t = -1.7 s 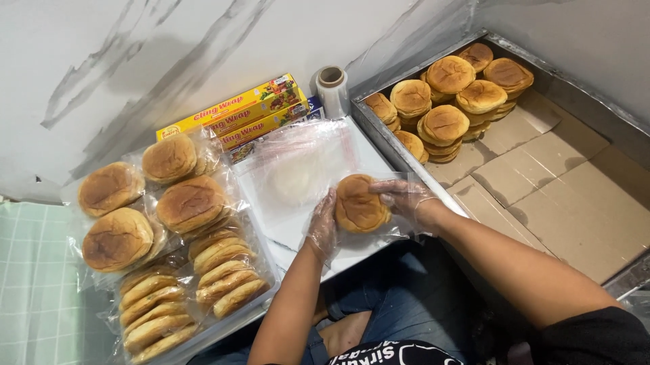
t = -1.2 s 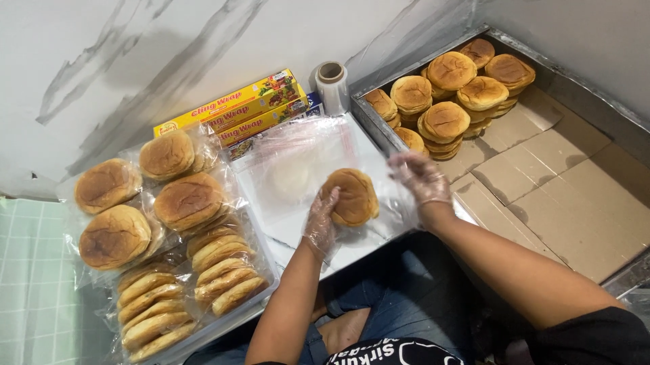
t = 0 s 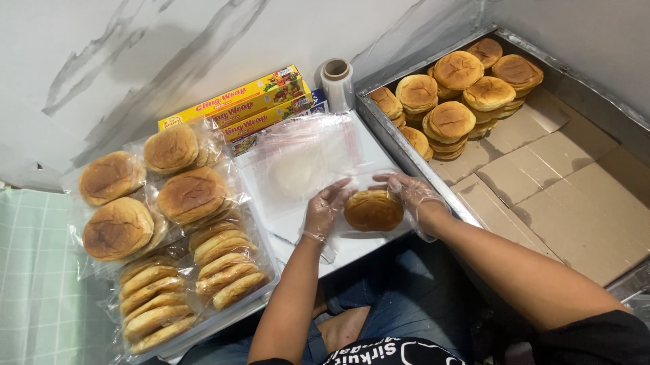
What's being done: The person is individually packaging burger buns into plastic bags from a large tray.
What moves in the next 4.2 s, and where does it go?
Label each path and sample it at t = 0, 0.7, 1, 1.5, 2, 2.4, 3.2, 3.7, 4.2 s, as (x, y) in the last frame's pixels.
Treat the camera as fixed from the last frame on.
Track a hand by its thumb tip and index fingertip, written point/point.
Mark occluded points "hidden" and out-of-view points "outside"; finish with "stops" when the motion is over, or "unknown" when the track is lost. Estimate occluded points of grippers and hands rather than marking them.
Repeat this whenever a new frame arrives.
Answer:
burger bun in clear plastic bag: (373, 210) (344, 204) (341, 229) (342, 233) (335, 234) (338, 233) (346, 264) (348, 274) (171, 308)
left hand: (348, 192)/(345, 179) (315, 216)/(319, 213) (327, 274)/(329, 264) (320, 257)/(318, 262) (317, 252)/(318, 263) (316, 255)/(317, 247) (343, 262)/(341, 254) (346, 270)/(340, 267) (157, 330)/(161, 307)
right hand: (389, 179)/(370, 179) (371, 201)/(365, 197) (379, 242)/(376, 243) (373, 223)/(371, 231) (343, 250)/(330, 231) (347, 267)/(327, 236) (348, 256)/(338, 250) (350, 238)/(329, 236) (388, 184)/(372, 183)

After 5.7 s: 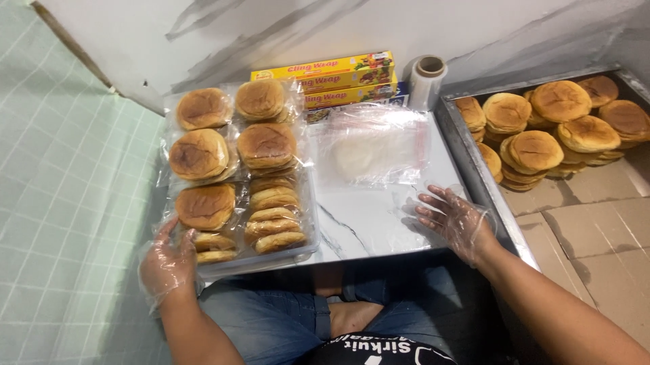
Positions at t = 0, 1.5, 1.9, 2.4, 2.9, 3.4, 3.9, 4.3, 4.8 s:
clear plastic bag: hidden (374, 143) (374, 143) (374, 143) (374, 143) (409, 191) (397, 209) (400, 209) (393, 236)
left hand: (191, 238)/(174, 223) (386, 190)/(377, 156) (383, 180)/(383, 162) (384, 182)/(382, 161) (374, 164)/(373, 162) (429, 212)/(423, 211) (370, 209)/(359, 183) (379, 216)/(371, 213) (381, 244)/(388, 236)
right hand: (448, 190)/(428, 188) (431, 198)/(423, 198) (430, 198)/(421, 198) (430, 201)/(421, 200) (430, 200)/(421, 199) (469, 176)/(449, 172) (426, 213)/(422, 188) (429, 206)/(430, 183) (400, 254)/(402, 239)

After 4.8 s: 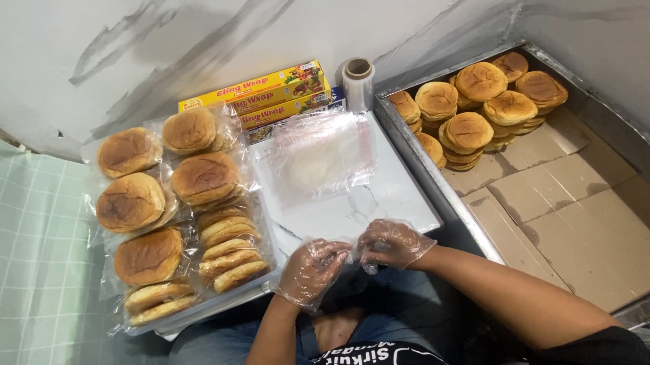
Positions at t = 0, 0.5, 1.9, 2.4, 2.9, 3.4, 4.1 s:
clear plastic bag: (352, 248) (350, 249) (348, 233) (339, 230) (346, 229) (349, 224) (357, 220)
left hand: (343, 259)/(349, 249) (342, 258)/(340, 253) (354, 243)/(335, 230) (382, 256)/(359, 214) (382, 259)/(360, 217) (372, 244)/(370, 221) (375, 246)/(377, 235)
right hand: (365, 262)/(364, 247) (370, 252)/(360, 244) (369, 223)/(367, 218) (382, 205)/(371, 205) (371, 246)/(351, 218) (362, 234)/(352, 211) (367, 240)/(348, 231)

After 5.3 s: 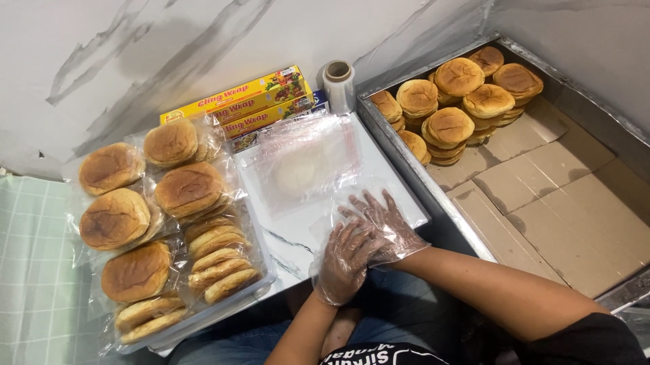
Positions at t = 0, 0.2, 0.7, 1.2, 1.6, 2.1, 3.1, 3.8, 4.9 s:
clear plastic bag: (357, 218) (360, 218) (357, 214) (361, 213) (363, 212) (305, 193) (311, 190) (309, 196) (339, 203)
golden burger bun: (449, 125) (449, 125) (449, 125) (449, 125) (449, 125) (449, 125) (448, 124) (423, 124) (349, 192)
left hand: (369, 254)/(382, 241) (371, 254)/(384, 244) (365, 248)/(378, 240) (360, 257)/(371, 233) (378, 250)/(381, 237) (297, 208)/(289, 177) (316, 200)/(315, 185) (317, 205)/(315, 189) (360, 221)/(361, 197)
right hand: (353, 258)/(340, 214) (354, 256)/(340, 220) (352, 252)/(342, 217) (354, 253)/(344, 211) (353, 251)/(347, 214) (359, 237)/(350, 226) (462, 132)/(464, 126) (444, 116)/(435, 112) (360, 206)/(363, 189)

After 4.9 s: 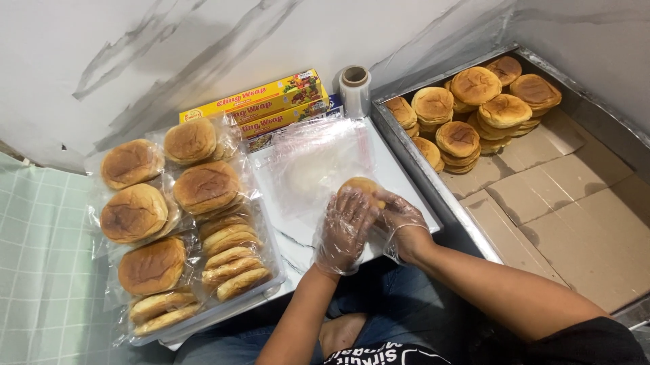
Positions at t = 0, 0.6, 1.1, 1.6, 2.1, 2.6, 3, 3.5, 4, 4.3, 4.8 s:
clear plastic bag: (350, 206) (352, 214) (352, 229) (349, 228) (329, 223) (341, 233) (345, 235) (353, 242) (322, 215) (343, 215) (355, 231)
golden burger bun: (361, 196) (352, 200) (348, 224) (341, 224) (327, 222) (335, 233) (336, 234) (344, 241) (321, 217) (342, 220) (355, 238)
left hand: (371, 225)/(373, 202) (392, 255)/(379, 213) (318, 231)/(313, 215) (331, 232)/(326, 219) (320, 228)/(321, 218) (332, 231)/(328, 222) (333, 235)/(325, 225) (340, 239)/(333, 226) (306, 221)/(313, 209) (321, 226)/(318, 212) (326, 226)/(321, 212)
right hand: (371, 210)/(375, 193) (371, 211)/(368, 197) (366, 222)/(362, 199) (364, 218)/(362, 201) (406, 172)/(377, 170) (364, 215)/(355, 206) (368, 220)/(368, 200) (374, 211)/(372, 190) (376, 193)/(361, 187) (376, 197)/(360, 190) (371, 203)/(357, 209)

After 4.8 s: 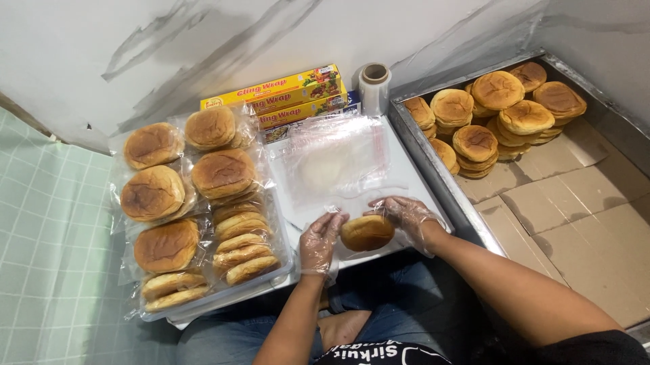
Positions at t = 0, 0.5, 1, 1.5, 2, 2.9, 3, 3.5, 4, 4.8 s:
clear plastic bag: (367, 226) (359, 213) (354, 227) (356, 228) (357, 230) (355, 229) (357, 229) (362, 224) (314, 270) (165, 261)
golden burger bun: (367, 232) (358, 215) (351, 221) (355, 227) (356, 230) (354, 232) (356, 231) (361, 224) (310, 267) (165, 260)
left hand: (339, 219)/(334, 206) (329, 213)/(329, 212) (348, 264)/(348, 252) (333, 252)/(331, 254) (332, 237)/(325, 243) (332, 233)/(326, 239) (331, 232)/(328, 235) (336, 246)/(304, 219) (307, 275)/(298, 257) (170, 304)/(137, 292)
right hand: (386, 199)/(370, 205) (383, 195)/(380, 192) (396, 235)/(387, 234) (385, 225)/(385, 223) (387, 222)/(389, 227) (357, 276)/(343, 231) (358, 269)/(344, 228) (370, 227)/(358, 218) (371, 254)/(361, 214) (371, 244)/(360, 217)

